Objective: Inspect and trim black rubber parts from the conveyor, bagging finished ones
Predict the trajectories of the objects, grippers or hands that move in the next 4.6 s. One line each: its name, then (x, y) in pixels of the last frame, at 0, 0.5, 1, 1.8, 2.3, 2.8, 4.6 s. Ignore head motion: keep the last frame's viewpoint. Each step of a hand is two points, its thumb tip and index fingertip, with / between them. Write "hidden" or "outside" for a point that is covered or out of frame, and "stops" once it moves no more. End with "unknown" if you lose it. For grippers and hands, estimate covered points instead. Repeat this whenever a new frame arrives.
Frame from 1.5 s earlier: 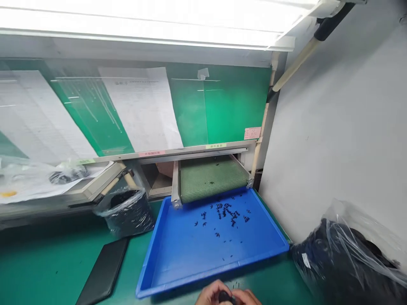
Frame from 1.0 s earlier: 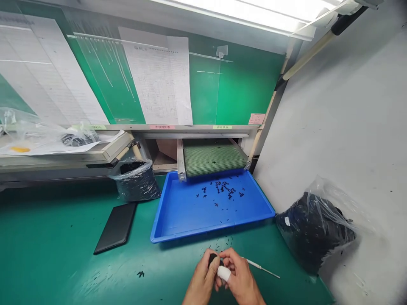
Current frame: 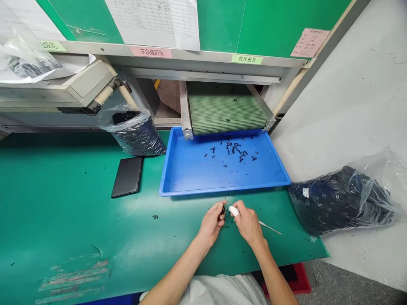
left hand: (222, 203)/(223, 203) (221, 208)/(222, 207) (220, 213)/(224, 211) (221, 206)/(223, 205) (219, 203)/(225, 209) (241, 235)/(247, 228) unknown
right hand: (236, 211)/(231, 210) (228, 220)/(226, 215) (226, 225)/(225, 218) (230, 212)/(228, 208) (231, 213)/(227, 209) (226, 220)/(225, 217) unknown

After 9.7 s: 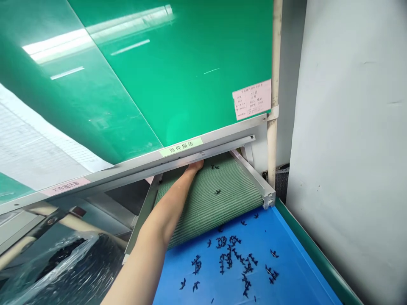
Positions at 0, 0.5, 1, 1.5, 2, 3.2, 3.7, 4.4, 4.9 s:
left hand: (206, 156)/(206, 154) (183, 206)/(194, 211) unknown

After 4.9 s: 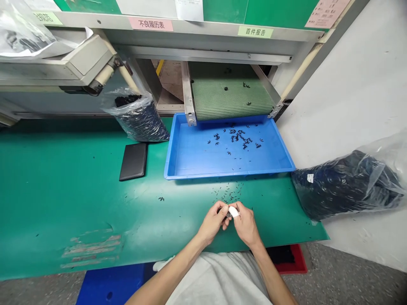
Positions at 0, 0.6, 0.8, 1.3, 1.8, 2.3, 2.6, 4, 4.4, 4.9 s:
black round rubber parts: (228, 213) (220, 205) (221, 206) (229, 211) (230, 210) (230, 210) (231, 209) (228, 214) (233, 216) (229, 213)
left hand: (228, 205)/(229, 210) (214, 194)/(224, 196) (214, 194)/(226, 198) (229, 205)/(227, 211) (229, 208)/(228, 212) (227, 203)/(228, 211) (230, 207)/(230, 211) (228, 205)/(226, 213) (231, 209)/(228, 216) (230, 204)/(234, 209)
right hand: (234, 210)/(229, 211) (230, 213)/(223, 205) (229, 213)/(219, 204) (238, 212)/(231, 206) (235, 212)/(231, 205) (239, 214)/(232, 206) (238, 213)/(232, 204) (241, 221)/(231, 222) (238, 219)/(232, 215) (238, 208)/(232, 203)

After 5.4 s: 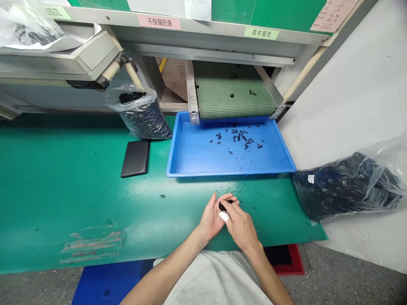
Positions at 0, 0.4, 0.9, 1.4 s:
right hand: (229, 213)/(221, 204) (230, 215)/(227, 215) (231, 215)/(226, 210) (237, 212)/(227, 203)

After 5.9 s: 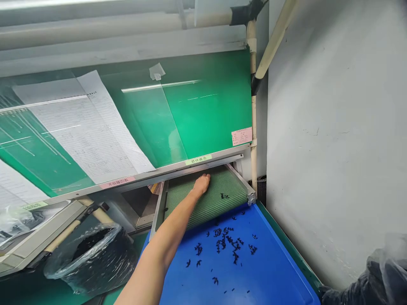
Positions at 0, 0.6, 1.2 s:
left hand: (211, 176)/(211, 176) outside/(213, 304) outside

